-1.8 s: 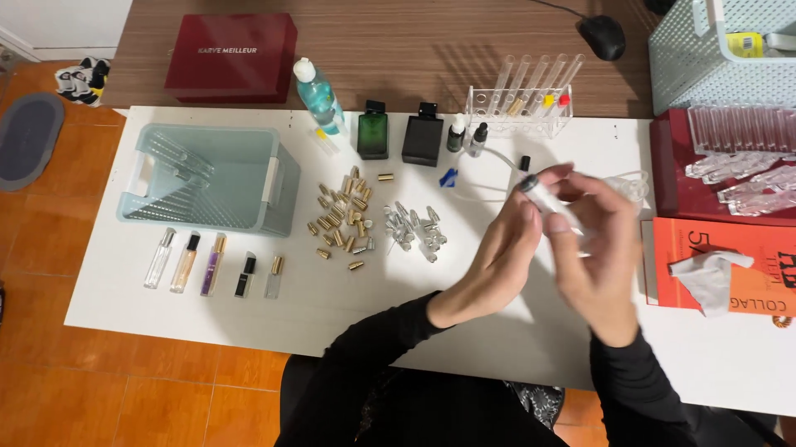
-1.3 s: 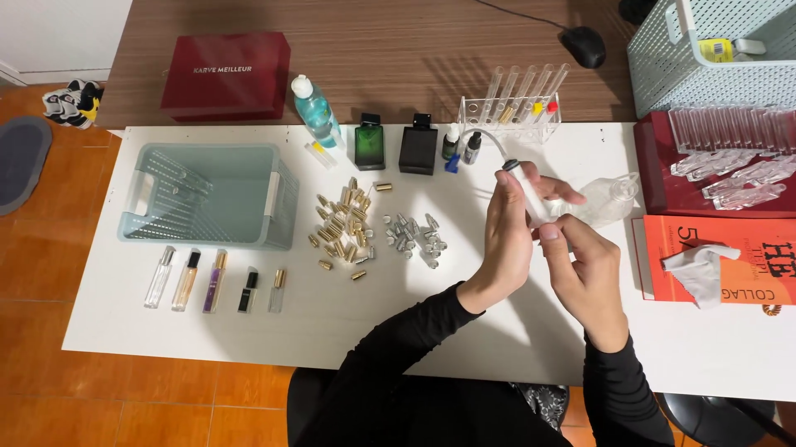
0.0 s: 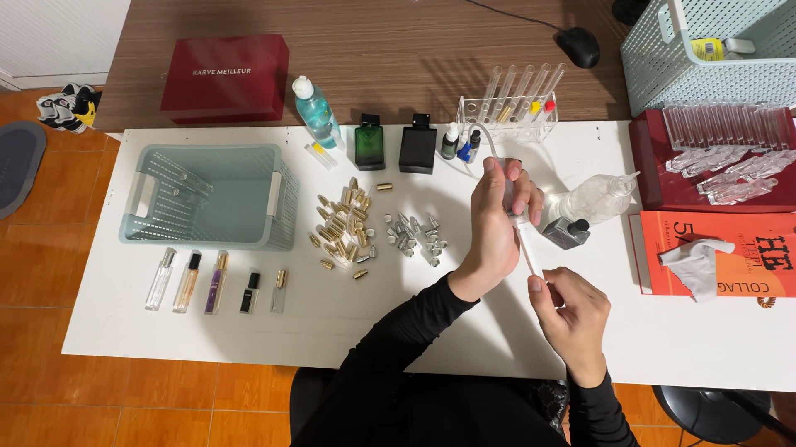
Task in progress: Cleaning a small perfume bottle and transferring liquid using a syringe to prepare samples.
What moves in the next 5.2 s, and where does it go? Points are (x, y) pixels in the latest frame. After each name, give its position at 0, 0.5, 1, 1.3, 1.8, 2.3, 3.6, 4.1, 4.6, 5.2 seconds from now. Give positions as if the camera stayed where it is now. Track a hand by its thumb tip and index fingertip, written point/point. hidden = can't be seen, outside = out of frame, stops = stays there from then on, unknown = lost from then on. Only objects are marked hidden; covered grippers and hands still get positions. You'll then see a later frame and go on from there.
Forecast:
clear plastic syringe: (517, 219) (520, 217) (522, 215) (523, 215) (544, 217) (594, 225) (647, 169) (638, 173) (641, 182) (642, 189)
clear tube with blue connector: (465, 151) (466, 151) (465, 152) (465, 154) (476, 154) (493, 192) (509, 216) (509, 220) (514, 224) (513, 228)
left hand: (485, 160)/(516, 182) (491, 161)/(521, 183) (487, 159)/(522, 180) (489, 159)/(523, 178) (502, 164)/(534, 169) (534, 182)/(573, 191) (547, 205)/(542, 199) (548, 205)/(548, 206) (553, 209)/(552, 217) (552, 216)/(548, 230)
right hand: (534, 275)/(541, 282) (538, 275)/(545, 285) (544, 274)/(550, 284) (548, 273)/(551, 280) (572, 275)/(572, 278) (567, 241)/(587, 205) (773, 158)/(666, 187) (749, 146)/(666, 187) (751, 157)/(671, 208) (750, 165)/(667, 205)

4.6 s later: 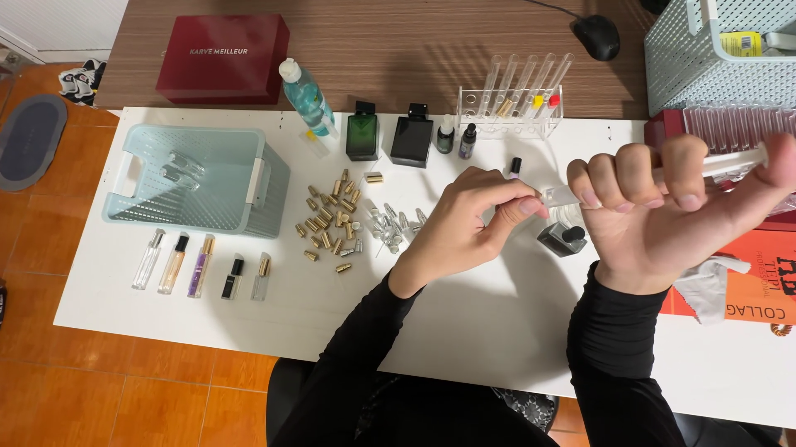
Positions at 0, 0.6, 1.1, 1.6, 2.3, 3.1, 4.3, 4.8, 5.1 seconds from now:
clear plastic syringe: (653, 179) (656, 186) (658, 193) (663, 201) (518, 211) (529, 208) (529, 192) stops
clear tube with blue connector: (498, 220) (498, 225) (501, 232) (481, 247) (468, 188) (481, 190) (493, 197) stops
left hand: (540, 206)/(541, 215) (541, 214)/(536, 229) (544, 228)/(539, 245) (490, 180)/(506, 201) (378, 129)/(410, 135) (474, 179)/(479, 168) (480, 192)/(485, 185) stops
right hand: (791, 155)/(683, 211) (790, 163)/(681, 207) (788, 160)/(682, 205) outside/(654, 224) (506, 225)/(487, 204) (492, 217)/(489, 191) (486, 198)/(505, 199) stops

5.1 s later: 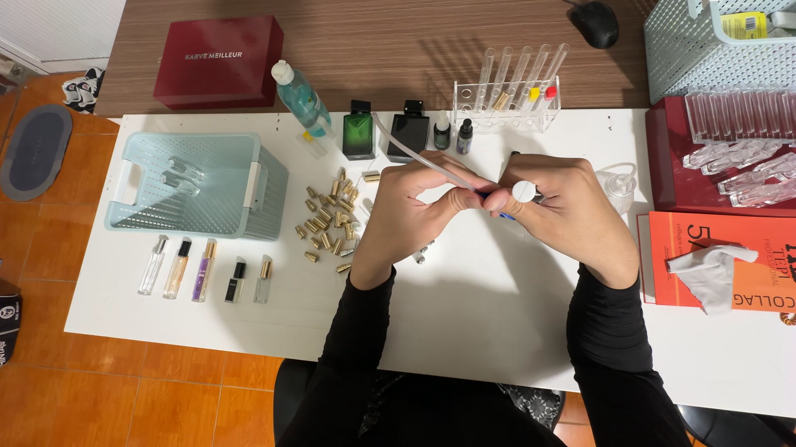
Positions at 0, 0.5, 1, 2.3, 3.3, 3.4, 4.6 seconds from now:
clear plastic syringe: (527, 192) (533, 195) (600, 175) (736, 164) (722, 151) (720, 152) (747, 164)
clear tube with blue connector: (490, 200) (492, 200) (508, 211) (449, 243) (453, 227) (453, 227) (463, 239)
left hand: (475, 192)/(483, 183) (474, 186)/(483, 180) (487, 194)/(499, 184) (449, 231)/(461, 220) (456, 231)/(450, 200) (456, 231)/(450, 200) (463, 239)/(466, 223)
right hand: (483, 202)/(499, 197) (488, 197)/(501, 195) (554, 180)/(552, 163) (791, 137)/(772, 202) outside/(744, 186) (795, 117)/(741, 185) outside/(770, 209)

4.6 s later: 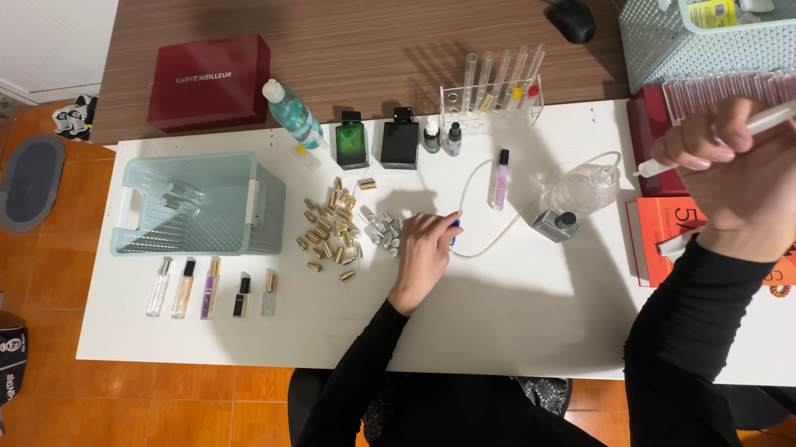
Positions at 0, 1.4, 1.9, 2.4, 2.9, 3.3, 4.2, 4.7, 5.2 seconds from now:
clear plastic syringe: (721, 137) outside outside (770, 193) (512, 216) (500, 207) (576, 138) (554, 145) (532, 156)
clear tube with blue connector: (455, 230) (419, 222) stops
small clear glass perfume vial: hidden hidden hidden (697, 169) (460, 202) (452, 199) (464, 194) (465, 198) (464, 201)
left hand: (457, 230)/(458, 214) (418, 232)/(448, 252) (426, 227)/(449, 249) (489, 246)/(488, 218) (461, 234)/(458, 178) (449, 222)/(448, 169) (469, 212)/(466, 181) (470, 216)/(464, 186) (470, 218)/(466, 188)
right hand: outside/(745, 178) outside unknown

